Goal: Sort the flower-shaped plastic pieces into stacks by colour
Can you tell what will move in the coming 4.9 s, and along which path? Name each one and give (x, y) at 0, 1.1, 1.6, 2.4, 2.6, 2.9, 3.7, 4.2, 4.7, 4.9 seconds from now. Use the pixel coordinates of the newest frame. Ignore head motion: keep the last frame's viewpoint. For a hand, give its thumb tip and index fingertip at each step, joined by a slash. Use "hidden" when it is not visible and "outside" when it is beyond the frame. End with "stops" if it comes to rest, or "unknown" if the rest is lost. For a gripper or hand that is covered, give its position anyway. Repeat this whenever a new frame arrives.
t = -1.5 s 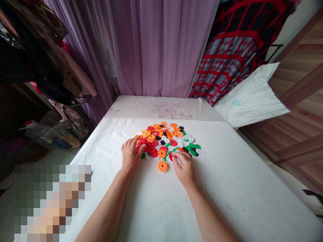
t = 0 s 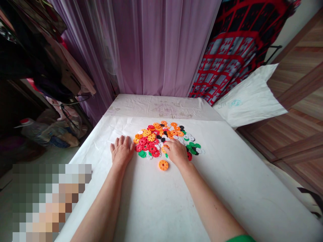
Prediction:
orange flower piece: (165, 149) (164, 154) (165, 156) (164, 164) stops
left hand: (133, 142)/(129, 137) (133, 145)/(129, 140) (134, 145)/(130, 139) (134, 145)/(132, 140) (134, 145)/(131, 140) (134, 146)/(132, 140) (134, 145)/(132, 140) (134, 144)/(135, 141) (126, 144)/(129, 139) (127, 144)/(129, 139)
right hand: (166, 147)/(164, 148) (171, 155)/(164, 154) (168, 159)/(161, 156) (166, 168)/(161, 157) (165, 169)/(162, 156) (163, 168)/(162, 155) (162, 167)/(161, 155) (167, 163)/(165, 155) (156, 140)/(154, 135) (151, 140)/(152, 133)

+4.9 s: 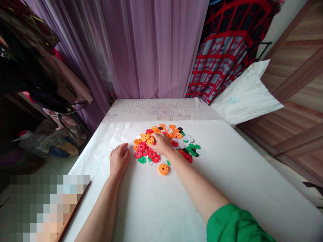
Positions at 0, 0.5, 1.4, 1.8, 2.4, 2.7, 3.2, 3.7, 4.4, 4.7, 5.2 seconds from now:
orange flower piece: (150, 141) (149, 140) (164, 168) (165, 168) (164, 168) (165, 168) (164, 169) (164, 169) hidden hidden hidden
orange flower piece: hidden hidden (179, 136) (179, 136) (179, 136) (179, 136) (180, 136) (183, 134) (165, 168) stops
right hand: (150, 145)/(150, 137) (148, 144)/(147, 137) (167, 172)/(164, 160) (166, 173)/(163, 160) (162, 171)/(159, 159) (162, 172)/(160, 159) (180, 138)/(179, 134) (181, 138)/(181, 131) (168, 172)/(164, 160) stops

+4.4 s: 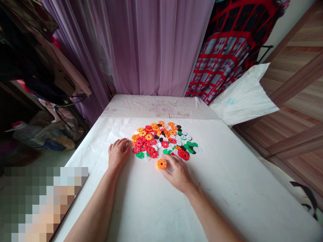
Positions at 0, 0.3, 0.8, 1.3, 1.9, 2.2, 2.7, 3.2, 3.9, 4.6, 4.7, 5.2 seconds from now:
orange flower piece: (174, 128) (174, 128) (174, 128) (174, 128) (173, 132) (173, 132) (170, 149) (157, 154) stops
left hand: (128, 145)/(130, 142) (128, 145)/(130, 142) (128, 145)/(130, 142) (127, 145)/(129, 141) (128, 145)/(129, 141) (128, 145)/(129, 142) (128, 145)/(129, 142) (156, 152)/(157, 153) (156, 156)/(156, 157) (159, 156)/(158, 156) (160, 156)/(159, 156) (158, 151)/(156, 156)
right hand: (165, 167)/(162, 156) (164, 167)/(161, 156) (164, 169)/(161, 157) (176, 137)/(173, 135) (172, 134)/(173, 129) (172, 135)/(172, 129) (171, 153)/(168, 149) (160, 157)/(157, 146) (161, 153)/(159, 157) (163, 151)/(157, 154) (163, 151)/(158, 154) (166, 148)/(162, 147)

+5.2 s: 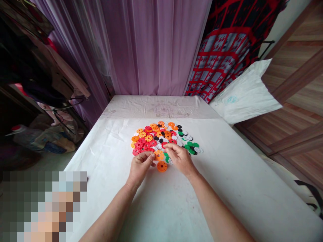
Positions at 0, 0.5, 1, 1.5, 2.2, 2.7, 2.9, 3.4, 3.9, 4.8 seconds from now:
orange flower piece: (159, 155) (161, 156) (160, 159) (160, 160) (162, 165) stops
left hand: (158, 153)/(156, 158) (161, 158)/(158, 160) (160, 157)/(157, 159) (164, 163)/(159, 163) (133, 144)/(133, 145) stops
right hand: (166, 149)/(162, 148) (164, 157)/(165, 162) (162, 164)/(159, 150) (161, 164)/(158, 155) (163, 169)/(164, 161) (163, 168)/(163, 161) (163, 168)/(163, 159) (163, 169)/(162, 162) (162, 170)/(166, 166) (162, 169)/(165, 166)

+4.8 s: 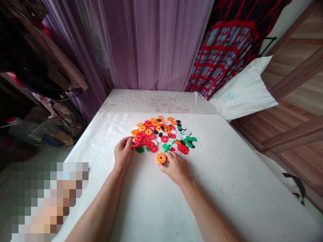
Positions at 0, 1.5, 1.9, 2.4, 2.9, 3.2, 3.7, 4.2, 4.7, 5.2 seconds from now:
stack of orange flower pieces: (161, 159) (162, 158) (178, 147) (189, 122) (185, 119) stops
right hand: (161, 162)/(164, 159) (161, 161)/(161, 150) (175, 150)/(178, 140) (186, 124)/(188, 119) (183, 122)/(184, 117) (184, 123)/(186, 119) (183, 123)/(186, 120) (184, 121)/(186, 121) (185, 122)/(184, 119) (160, 133)/(160, 124)

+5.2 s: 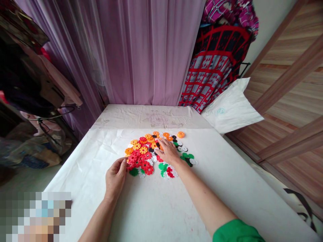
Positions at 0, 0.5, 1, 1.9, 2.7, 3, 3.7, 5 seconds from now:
orange flower piece: hidden hidden hidden (163, 172) (165, 173) (165, 171) (170, 173) (160, 186)
pile of mixed-colour flower pieces: (157, 154) (156, 160) (155, 162) (159, 162) stops
left hand: (128, 159)/(128, 159) (130, 162)/(130, 157) (134, 163)/(133, 156) (155, 160)/(154, 152) (126, 165)/(127, 159) (126, 164)/(128, 158) (133, 164)/(133, 158) (148, 181)/(141, 158)
right hand: (156, 150)/(156, 140) (157, 160)/(153, 156) (146, 142)/(145, 137) (174, 167)/(169, 163) (162, 178)/(163, 167) (164, 174)/(163, 167) (163, 177)/(163, 166) (157, 190)/(156, 179)

